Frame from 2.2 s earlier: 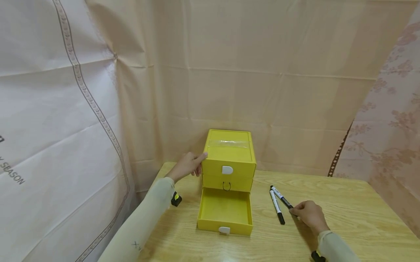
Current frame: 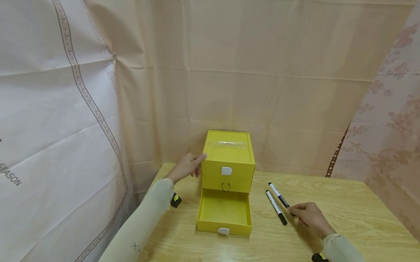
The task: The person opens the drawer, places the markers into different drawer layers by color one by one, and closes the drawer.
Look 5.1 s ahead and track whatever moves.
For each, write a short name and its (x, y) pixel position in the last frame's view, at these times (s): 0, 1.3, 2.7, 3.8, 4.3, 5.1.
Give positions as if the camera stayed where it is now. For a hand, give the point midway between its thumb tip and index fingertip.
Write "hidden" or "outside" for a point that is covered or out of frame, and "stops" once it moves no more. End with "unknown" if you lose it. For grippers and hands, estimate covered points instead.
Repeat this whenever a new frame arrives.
white marker with black cap and dark label: (280, 197) (274, 199) (264, 203) (253, 208) (248, 208) (239, 209)
right hand: (289, 210) (285, 211) (276, 217) (266, 222) (261, 221) (253, 220)

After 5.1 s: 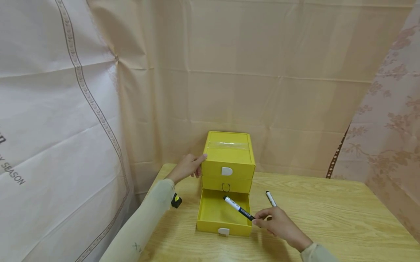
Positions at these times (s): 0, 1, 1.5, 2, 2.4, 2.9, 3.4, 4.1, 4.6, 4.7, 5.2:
white marker with black cap and dark label: (240, 209) (230, 210) (227, 211) (226, 213) (225, 220) hidden hidden hidden hidden hidden hidden
right hand: (253, 220) (244, 221) (241, 221) (241, 221) (241, 221) (244, 217) (252, 214) (265, 215) (273, 214) (274, 214) (282, 215)

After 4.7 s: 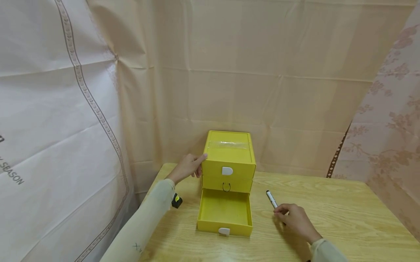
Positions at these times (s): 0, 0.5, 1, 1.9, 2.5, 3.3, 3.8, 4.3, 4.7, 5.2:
right hand: (275, 214) (282, 214) (287, 217) (289, 218) (288, 216) (287, 216) (286, 218) (285, 218) (283, 219) (281, 220)

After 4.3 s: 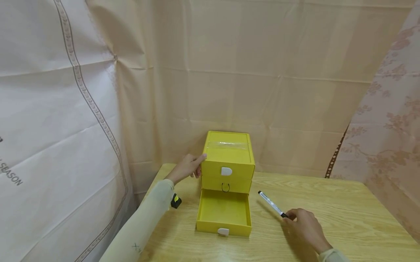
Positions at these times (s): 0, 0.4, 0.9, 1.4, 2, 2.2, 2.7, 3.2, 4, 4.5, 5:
white marker with black cap: (274, 206) (271, 205) (269, 206) (267, 206) (263, 205) (262, 206) (259, 206) (256, 206) (249, 205) (245, 206) (236, 207)
right hand: (283, 219) (282, 219) (280, 220) (278, 219) (274, 219) (273, 219) (270, 219) (267, 219) (261, 219) (258, 218) (250, 219)

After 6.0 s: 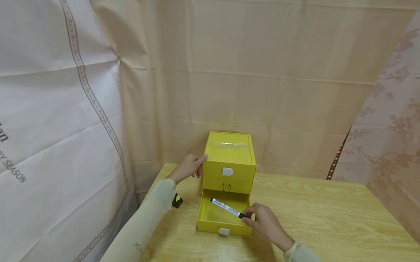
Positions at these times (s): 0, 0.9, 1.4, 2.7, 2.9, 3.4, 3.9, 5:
white marker with black cap: (228, 209) (226, 211) (227, 220) hidden hidden hidden hidden hidden
right hand: (242, 220) (240, 223) (241, 222) (249, 222) (250, 224) (252, 227) (253, 233) (238, 240)

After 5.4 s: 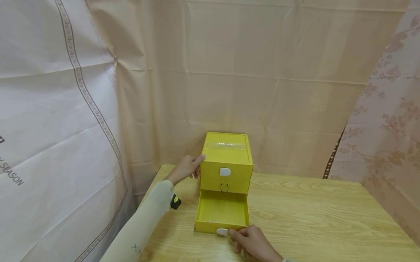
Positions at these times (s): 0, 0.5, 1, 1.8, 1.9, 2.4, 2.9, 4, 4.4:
yellow drawer with white tab: (222, 216) (222, 216) (223, 217) (223, 213) (223, 212) (223, 208) (223, 206) (224, 201) (224, 198)
right hand: (232, 239) (228, 237) (225, 234) (226, 230) (226, 228) (226, 223) (226, 219) (226, 206) (226, 204)

